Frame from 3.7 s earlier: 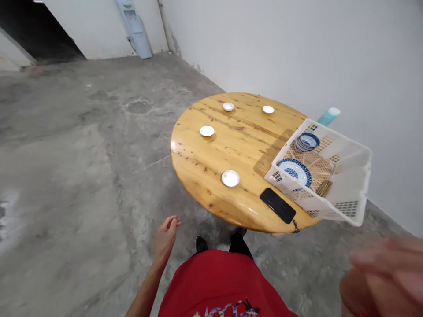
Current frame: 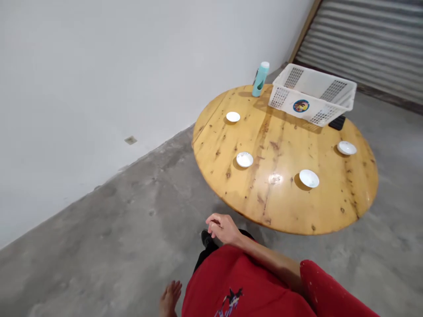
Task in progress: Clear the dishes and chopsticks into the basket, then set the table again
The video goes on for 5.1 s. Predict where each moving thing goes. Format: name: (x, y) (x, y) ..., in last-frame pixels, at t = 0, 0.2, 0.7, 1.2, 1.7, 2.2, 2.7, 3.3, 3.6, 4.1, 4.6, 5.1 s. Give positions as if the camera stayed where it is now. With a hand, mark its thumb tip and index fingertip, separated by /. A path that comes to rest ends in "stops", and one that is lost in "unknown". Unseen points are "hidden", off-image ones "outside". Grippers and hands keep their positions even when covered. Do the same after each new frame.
small white saucer: (233, 116) (233, 116) (233, 116) (233, 116) (232, 116) (233, 121) (243, 153) (245, 158) (244, 158) (236, 175) (227, 194) (244, 211)
left hand: (171, 269)/(174, 271) (165, 227)/(166, 230) (179, 166)/(180, 169) (209, 126)/(209, 130) (227, 114)/(225, 119) (228, 120)/(227, 121) (239, 146)/(236, 150) (242, 151)/(238, 152) (242, 153)/(240, 155) (235, 172)/(232, 173) (228, 187)/(223, 191) (243, 203)/(238, 206)
right hand: (213, 227)/(206, 226) (202, 220)/(197, 219) (202, 176)/(198, 175) (220, 166)/(217, 168) (215, 158)/(214, 161) (236, 163)/(235, 165) (249, 162)/(245, 165) (247, 163)/(247, 164) (247, 164)/(247, 165) (242, 182)/(241, 182) (230, 203)/(231, 202) (247, 221)/(248, 219)

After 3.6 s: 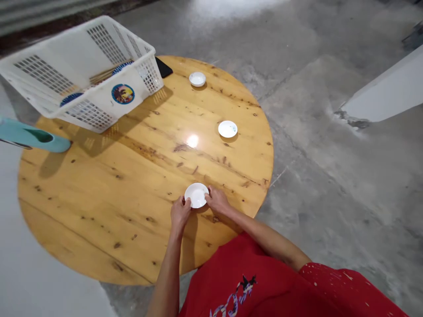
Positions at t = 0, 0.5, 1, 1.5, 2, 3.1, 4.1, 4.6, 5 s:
small white saucer: (196, 195) (224, 213) (249, 232) (269, 213) (326, 170) (229, 125) (226, 126) (257, 116) (294, 101)
left hand: (190, 200)/(191, 201) (221, 218)/(220, 219) (243, 233)/(244, 235) (262, 215)/(261, 218) (319, 173)/(319, 179) (228, 132)/(224, 135) (224, 131)/(222, 135) (254, 119)/(253, 123) (291, 104)/(288, 108)
right hand: (207, 195)/(207, 193) (232, 207)/(230, 206) (259, 229)/(255, 224) (279, 212)/(272, 208) (336, 170)/(325, 170) (236, 121)/(233, 123) (231, 124)/(229, 126) (260, 117)/(260, 119) (297, 100)/(291, 104)

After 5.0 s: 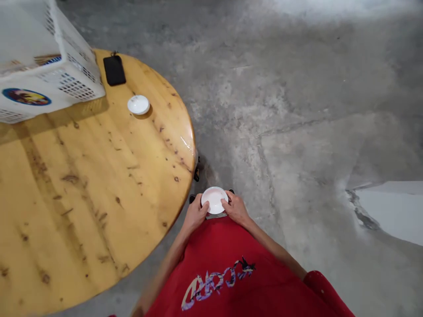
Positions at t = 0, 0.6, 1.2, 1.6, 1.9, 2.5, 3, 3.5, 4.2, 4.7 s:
small white saucer: (214, 200) (232, 168) (185, 114) (149, 98) (132, 97) (131, 104) (129, 105) (143, 105) (154, 73) (153, 25)
left hand: (209, 201)/(208, 200) (225, 171)/(225, 171) (177, 119)/(182, 121) (142, 103)/(148, 107) (130, 102)/(136, 105) (131, 108)/(133, 116) (126, 107)/(129, 117) (135, 108)/(141, 113) (142, 71)/(147, 80) (143, 21)/(146, 34)
right hand: (223, 199)/(219, 196) (240, 166)/(237, 167) (187, 109)/(191, 115) (153, 93)/(157, 99) (135, 90)/(138, 94) (130, 94)/(125, 97) (129, 95)/(131, 100) (143, 98)/(146, 102) (156, 64)/(154, 69) (153, 15)/(154, 27)

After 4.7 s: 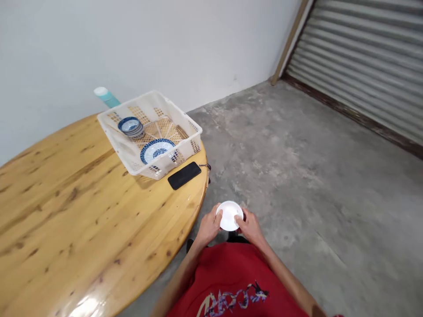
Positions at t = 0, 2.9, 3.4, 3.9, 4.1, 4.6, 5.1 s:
small white saucer: (229, 216) (151, 120) stops
left hand: (221, 211)/(222, 206) (156, 125)/(154, 127) (154, 123)/(154, 127) unknown

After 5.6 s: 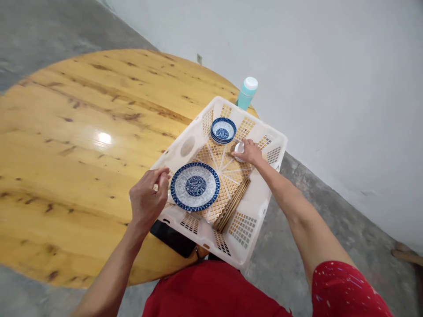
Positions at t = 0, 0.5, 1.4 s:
small white saucer: (241, 150) (239, 153) (219, 183)
left hand: (165, 176)/(170, 172) (165, 178)/(172, 176) (174, 191)/(177, 189)
right hand: (233, 153)/(242, 140) (235, 151)/(243, 140) (212, 243)/(218, 225)

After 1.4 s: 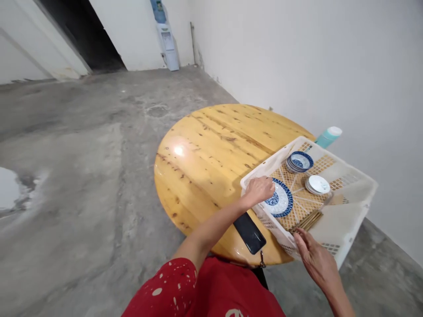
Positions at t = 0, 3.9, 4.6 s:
large blue-and-white patterned plate: (274, 198) (276, 194) (139, 234)
left hand: (272, 184)/(269, 186) (250, 186)/(247, 186) (122, 226)/(135, 219)
right hand: (295, 236)/(295, 230) (298, 200)/(295, 203) (157, 237)/(158, 238)

